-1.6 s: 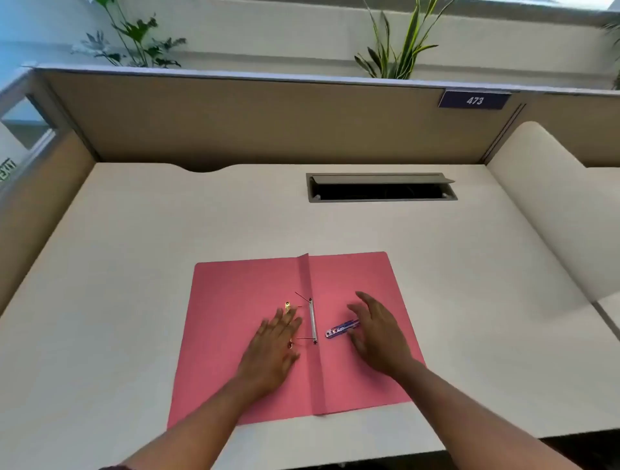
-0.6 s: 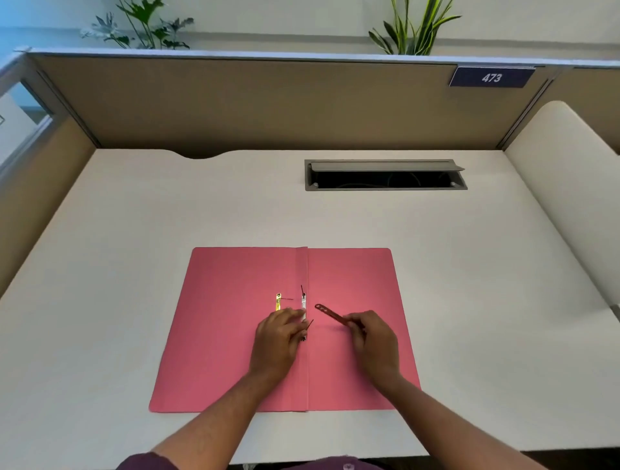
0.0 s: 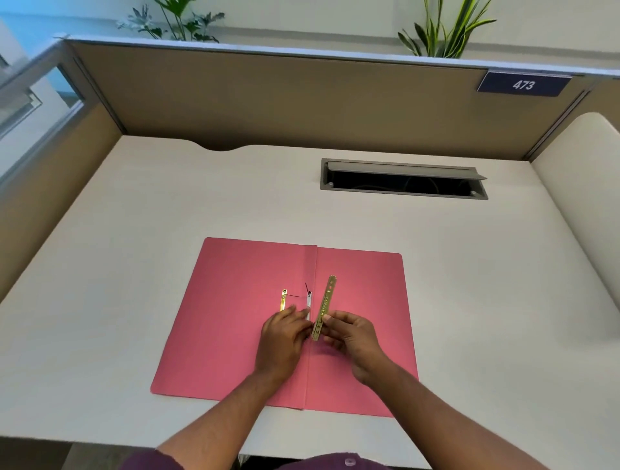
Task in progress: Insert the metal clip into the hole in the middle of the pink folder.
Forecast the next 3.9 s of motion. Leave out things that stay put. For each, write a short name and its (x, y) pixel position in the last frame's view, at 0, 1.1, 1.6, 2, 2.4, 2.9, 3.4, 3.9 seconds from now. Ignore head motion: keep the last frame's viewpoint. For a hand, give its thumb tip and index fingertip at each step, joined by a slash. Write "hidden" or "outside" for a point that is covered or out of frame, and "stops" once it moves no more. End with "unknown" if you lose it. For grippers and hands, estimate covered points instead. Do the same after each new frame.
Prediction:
gold metal clip bar: (325, 308) (321, 310) (323, 318) (315, 320) (314, 319) (315, 312) (308, 306) (310, 312)
left hand: (307, 332)/(312, 323) (308, 333)/(314, 325) (287, 312)/(296, 306) (294, 315)/(306, 311) (298, 289)/(303, 281) (302, 293)/(312, 290) (302, 293)/(317, 291) (302, 291)/(311, 283)
right hand: (323, 320)/(323, 317) (320, 321)/(319, 318) (320, 325)/(316, 326) (317, 318)/(324, 325) (306, 319)/(318, 324) (314, 317)/(319, 314) (307, 307)/(310, 303) (310, 313)/(314, 312)

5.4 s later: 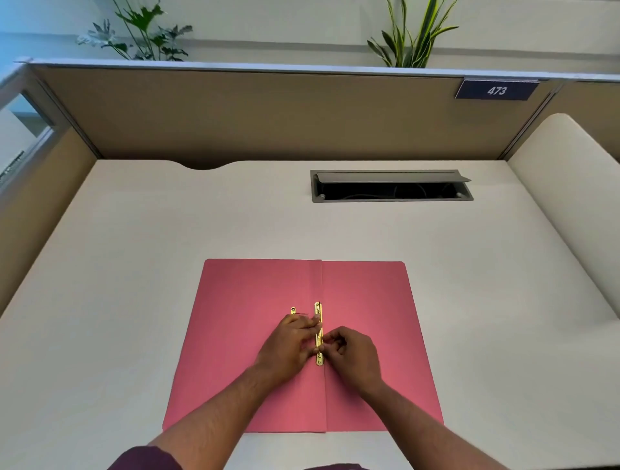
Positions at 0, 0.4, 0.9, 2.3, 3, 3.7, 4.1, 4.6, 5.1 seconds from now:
left hand: (320, 346)/(323, 321) (319, 349)/(322, 320) (316, 346)/(322, 326) (321, 349)/(322, 325) (315, 343)/(321, 326) (316, 341)/(324, 322) (316, 337)/(323, 318) (315, 352)/(319, 335) (316, 342)/(322, 324)
right hand: (321, 349)/(324, 342) (323, 354)/(326, 350) (324, 361)/(326, 356) (327, 365)/(326, 363) (327, 371)/(324, 370) (321, 314)/(319, 310) (315, 310)/(314, 305) (321, 308)/(322, 305) (325, 307)/(321, 303)

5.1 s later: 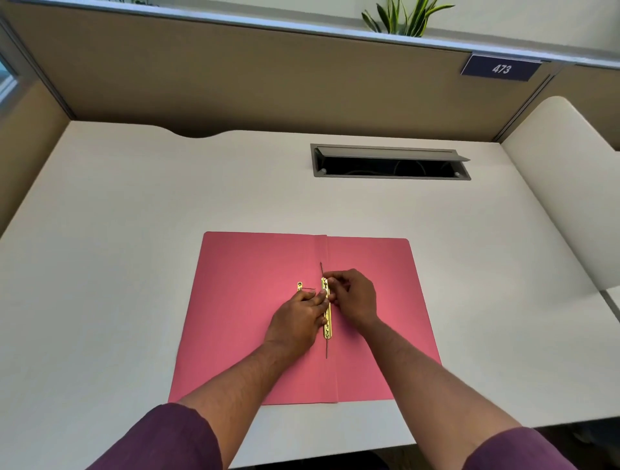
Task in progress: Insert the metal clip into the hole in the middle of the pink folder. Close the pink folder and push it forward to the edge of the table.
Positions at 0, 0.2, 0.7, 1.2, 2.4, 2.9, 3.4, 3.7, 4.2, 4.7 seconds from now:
pink folder: (310, 313) (310, 313) (310, 313) (310, 313) (322, 318) (339, 320) (371, 317) (376, 304) (380, 310) (380, 313)
left hand: (325, 316)/(330, 298) (324, 314)/(331, 295) (325, 329)/(327, 294) (241, 340)/(219, 317) (158, 338)/(187, 340) (223, 303)/(278, 313) (341, 336)/(339, 328) (351, 345)/(334, 324) (342, 358)/(332, 324) (341, 343)/(327, 336)
right hand: (332, 281)/(328, 277) (341, 289)/(338, 282) (334, 326)/(334, 303) (379, 347)/(387, 319) (426, 338)/(436, 321) (441, 341)/(439, 337) (451, 329)/(452, 345) (467, 313)/(442, 318) (442, 339)/(443, 328) (437, 342)/(437, 327)

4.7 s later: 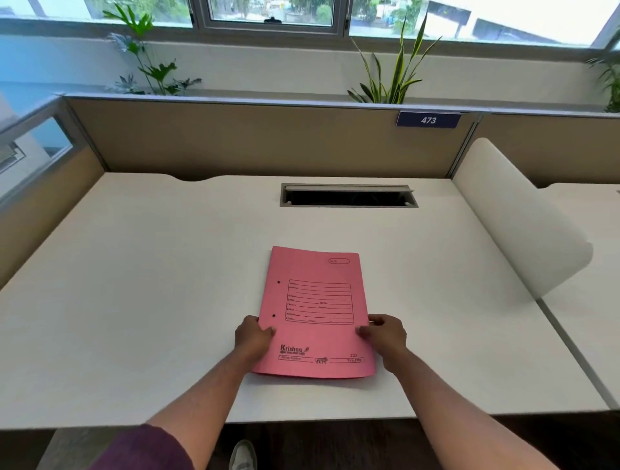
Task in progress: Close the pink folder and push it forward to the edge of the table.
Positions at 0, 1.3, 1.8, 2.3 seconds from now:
pink folder: (316, 310) (257, 233) (238, 205) (235, 205)
left hand: (273, 328)/(265, 325) (209, 243)/(212, 248) (199, 212)/(197, 218) (202, 207)/(198, 213)
right hand: (359, 332)/(362, 320) (295, 246)/(293, 246) (271, 215)/(271, 215) (262, 210)/(265, 214)

